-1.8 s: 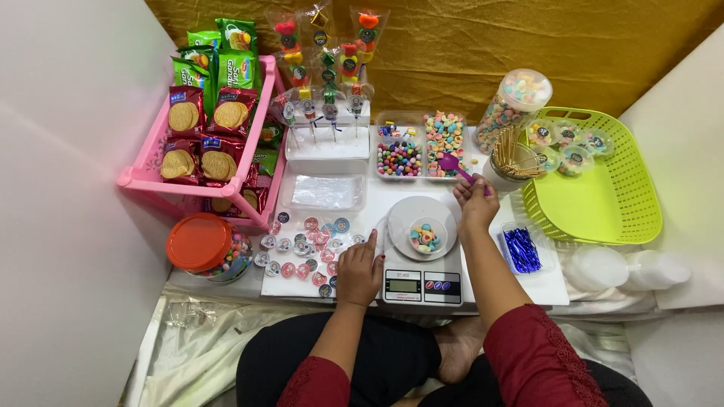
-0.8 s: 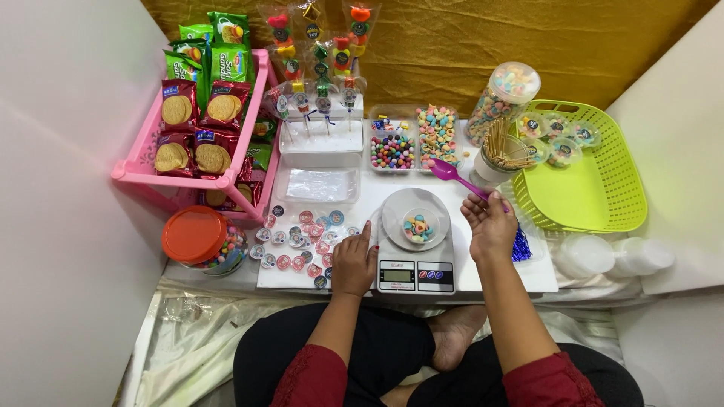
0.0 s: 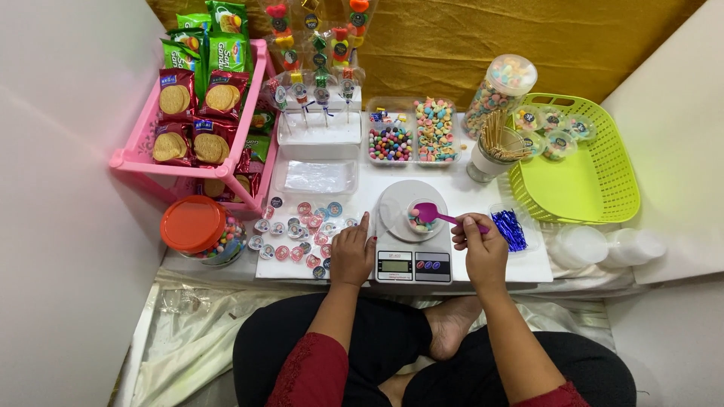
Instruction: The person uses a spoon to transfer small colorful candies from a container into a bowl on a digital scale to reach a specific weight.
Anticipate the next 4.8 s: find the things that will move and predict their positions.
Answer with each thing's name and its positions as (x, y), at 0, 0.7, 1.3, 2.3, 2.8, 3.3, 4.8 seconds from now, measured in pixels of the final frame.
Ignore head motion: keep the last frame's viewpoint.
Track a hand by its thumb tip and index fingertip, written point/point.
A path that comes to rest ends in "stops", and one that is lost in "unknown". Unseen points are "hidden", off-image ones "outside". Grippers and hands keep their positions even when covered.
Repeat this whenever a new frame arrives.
purple plastic spoon: (448, 219) (446, 218) (470, 176) (447, 148) (452, 155) (456, 152) (463, 179)
right hand: (470, 219)/(458, 222) (468, 220)/(456, 223) (487, 187)/(482, 177) (454, 155)/(451, 148) (464, 163)/(460, 158) (470, 157)/(464, 153) (494, 189)/(485, 183)

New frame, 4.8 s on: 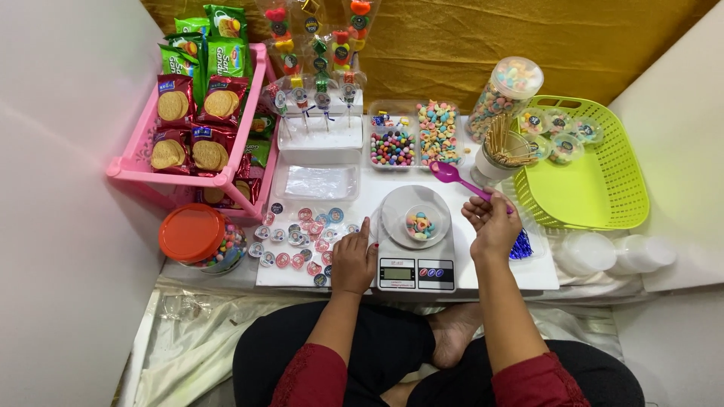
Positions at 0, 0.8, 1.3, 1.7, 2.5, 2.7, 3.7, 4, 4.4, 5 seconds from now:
purple plastic spoon: (466, 184) (447, 228) (481, 181) (467, 154) (463, 154) (462, 155) (459, 157) (459, 152) (458, 155) (466, 155)
right hand: (497, 195)/(489, 189) (463, 229)/(452, 228) (504, 191)/(495, 183) (474, 158)/(470, 154) (483, 157)/(476, 152) (478, 157)/(473, 153) (478, 163)/(471, 157) (465, 157)/(462, 152) (470, 160)/(464, 155) (483, 164)/(479, 157)

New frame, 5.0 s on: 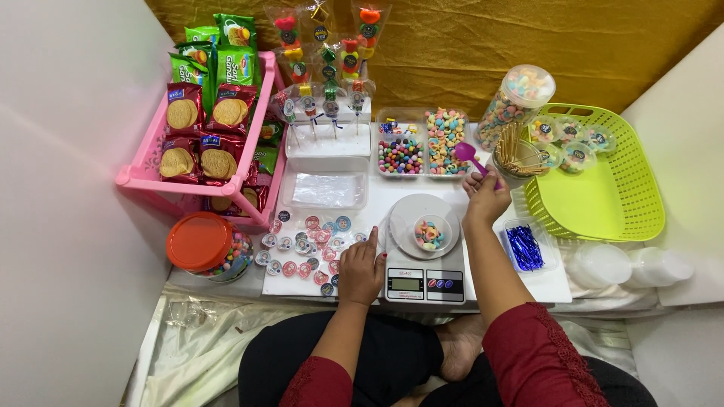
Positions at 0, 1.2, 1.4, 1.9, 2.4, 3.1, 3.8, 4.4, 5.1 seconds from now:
purple plastic spoon: (476, 164) (466, 166) (469, 169) (463, 168) (471, 172) (474, 244) (476, 230) (469, 160) (471, 166)
right hand: (494, 173)/(489, 166) (491, 183)/(484, 176) (491, 177)/(484, 171) (488, 180)/(481, 174) (499, 187)/(492, 181) (506, 247)/(495, 242) (505, 240)/(493, 232) (476, 166)/(472, 161) (491, 173)/(484, 167)

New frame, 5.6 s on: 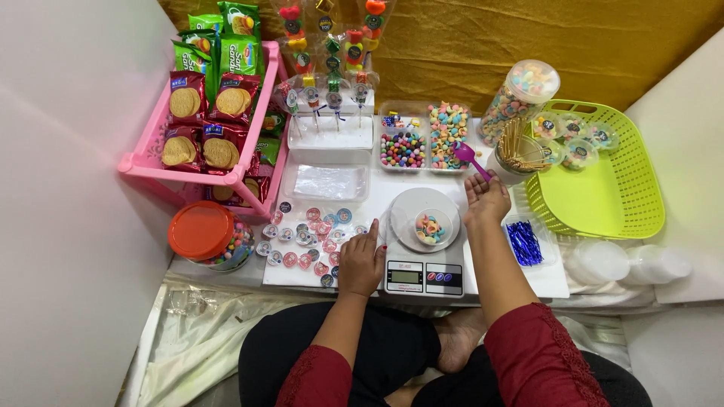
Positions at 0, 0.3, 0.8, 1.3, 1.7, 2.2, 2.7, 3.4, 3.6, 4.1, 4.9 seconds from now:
purple plastic spoon: (475, 164) (473, 165) (487, 213) (471, 236) (490, 193) (472, 147) (473, 157) (467, 163) (468, 160) (477, 160) (467, 161)
right hand: (498, 179)/(492, 171) (501, 182)/(492, 173) (520, 219)/(508, 214) (493, 245)/(480, 241) (507, 205)/(499, 195) (476, 154)/(472, 149) (488, 160)/(480, 155) (488, 172)/(482, 166) (489, 168)/(482, 161) (497, 171)/(492, 164) (475, 164)/(470, 161)

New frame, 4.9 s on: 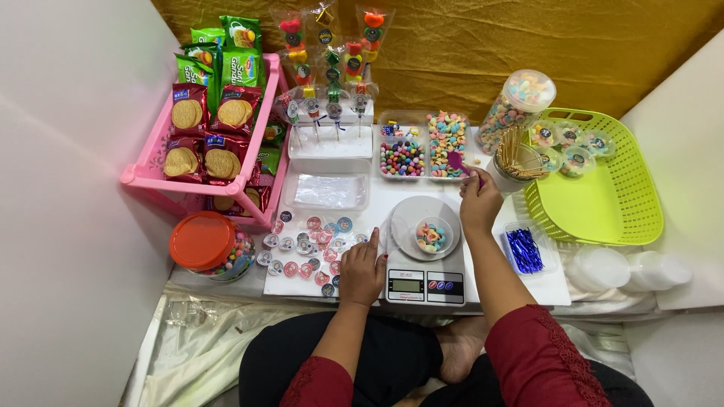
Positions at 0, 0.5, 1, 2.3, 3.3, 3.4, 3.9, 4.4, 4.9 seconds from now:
purple plastic spoon: (465, 170) (468, 168) (469, 170) (487, 228) (480, 178) (475, 172) (472, 167) (471, 169) (479, 178)
right hand: (474, 173)/(468, 170) (493, 179)/(485, 173) (493, 183)/(487, 176) (524, 226)/(510, 224) (492, 184)/(486, 179) (487, 178)/(481, 174) (485, 169)/(478, 166) (491, 177)/(485, 171) (505, 192)/(499, 185)

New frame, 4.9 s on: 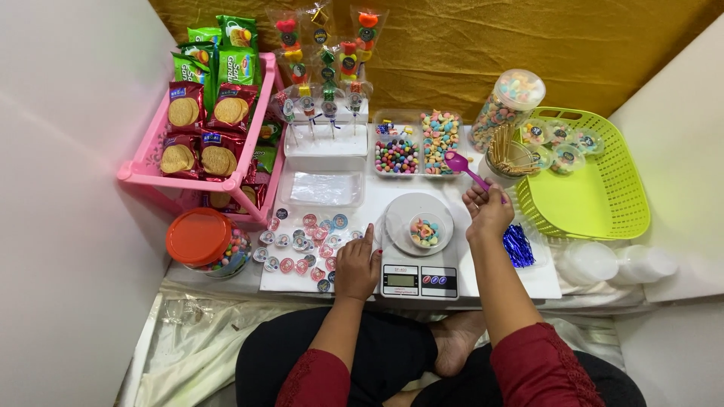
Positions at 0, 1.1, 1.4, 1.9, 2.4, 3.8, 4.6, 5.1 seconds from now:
purple plastic spoon: (472, 174) (466, 234) (458, 234) (453, 171) (458, 161) (462, 154) (458, 162) (460, 165)
right hand: (497, 187)/(491, 181) (485, 229)/(470, 235) (477, 229)/(463, 234) (464, 180)/(458, 174) (469, 171)/(464, 164) (473, 162)/(467, 157) (484, 174)/(476, 168) (485, 175)/(477, 169)

